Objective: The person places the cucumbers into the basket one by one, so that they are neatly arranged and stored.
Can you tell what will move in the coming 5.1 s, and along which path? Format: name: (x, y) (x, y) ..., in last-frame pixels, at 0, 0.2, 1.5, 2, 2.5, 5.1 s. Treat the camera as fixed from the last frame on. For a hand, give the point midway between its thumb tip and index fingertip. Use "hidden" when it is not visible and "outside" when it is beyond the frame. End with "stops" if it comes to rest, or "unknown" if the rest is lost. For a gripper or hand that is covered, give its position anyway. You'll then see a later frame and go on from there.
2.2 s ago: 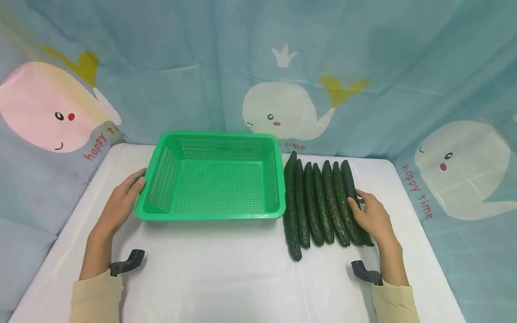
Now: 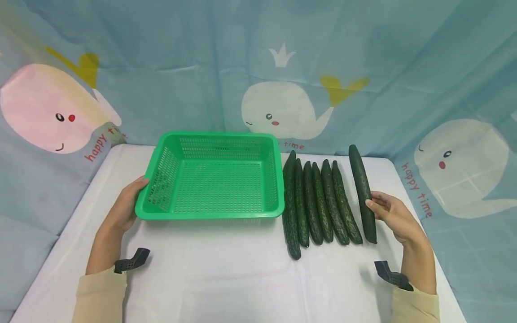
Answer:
dark green cucumber: (364, 194) (360, 190) (265, 162) (232, 169) (215, 184) (218, 207)
right hand: (366, 197) (362, 195) (272, 177) (242, 176) (222, 186) (329, 186)

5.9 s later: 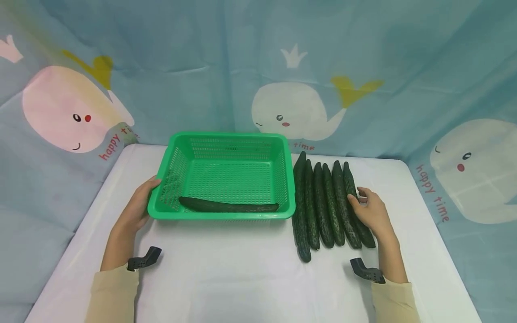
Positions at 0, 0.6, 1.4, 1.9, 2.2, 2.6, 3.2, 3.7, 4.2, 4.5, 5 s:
dark green cucumber: (355, 203) (355, 203) (355, 203) (359, 205) (362, 195) (356, 190) (318, 177) (281, 164) (247, 163) (234, 168) (222, 174)
right hand: (350, 192) (351, 198) (353, 203) (358, 202) (361, 195) (356, 190) (319, 183) (286, 174) (256, 169) (243, 172) (227, 176)

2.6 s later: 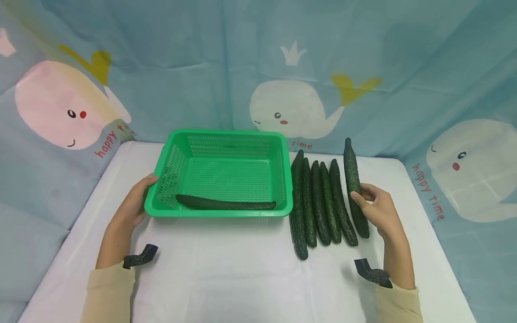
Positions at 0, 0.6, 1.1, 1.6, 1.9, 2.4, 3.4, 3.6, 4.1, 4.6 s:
dark green cucumber: (354, 188) (316, 175) (280, 163) (246, 161) (233, 166) (220, 172) (226, 189) stops
right hand: (353, 188) (317, 182) (284, 172) (254, 167) (241, 170) (225, 174) (238, 174) (242, 176) (254, 178) (280, 180)

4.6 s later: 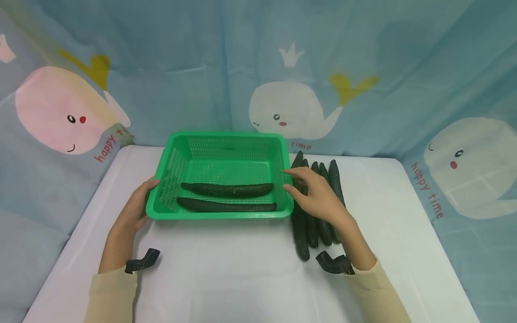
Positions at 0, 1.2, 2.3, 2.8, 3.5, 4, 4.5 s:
dark green cucumber: (337, 188) (337, 188) (337, 188) (337, 205) stops
right hand: (281, 181) (330, 189) (336, 195) (336, 198) (340, 201) stops

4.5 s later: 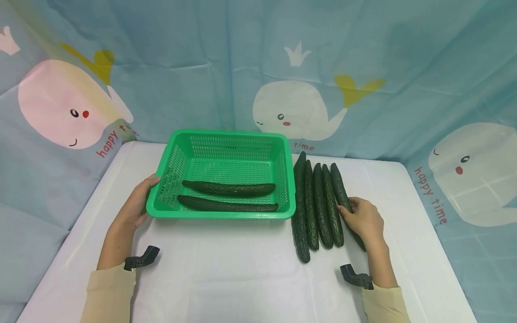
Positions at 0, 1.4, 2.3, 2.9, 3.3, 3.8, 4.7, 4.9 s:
dark green cucumber: (346, 207) (351, 210) (333, 191) (307, 177) (286, 173) (263, 170) (230, 177) (229, 178)
right hand: (341, 205) (347, 208) (331, 191) (307, 183) (289, 180) (269, 177) (238, 179) (235, 180)

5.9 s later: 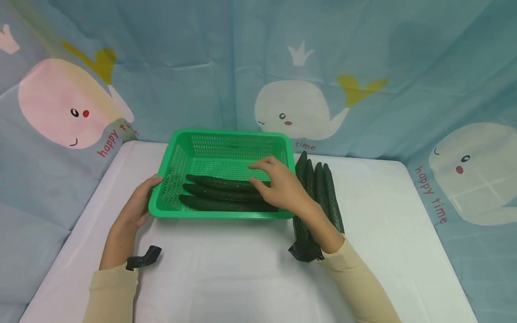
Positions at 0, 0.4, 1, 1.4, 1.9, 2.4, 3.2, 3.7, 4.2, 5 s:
right hand: (244, 175) (254, 176) (267, 174) (278, 176) (297, 179) (310, 186) (325, 193) (330, 193) (333, 198) (334, 204)

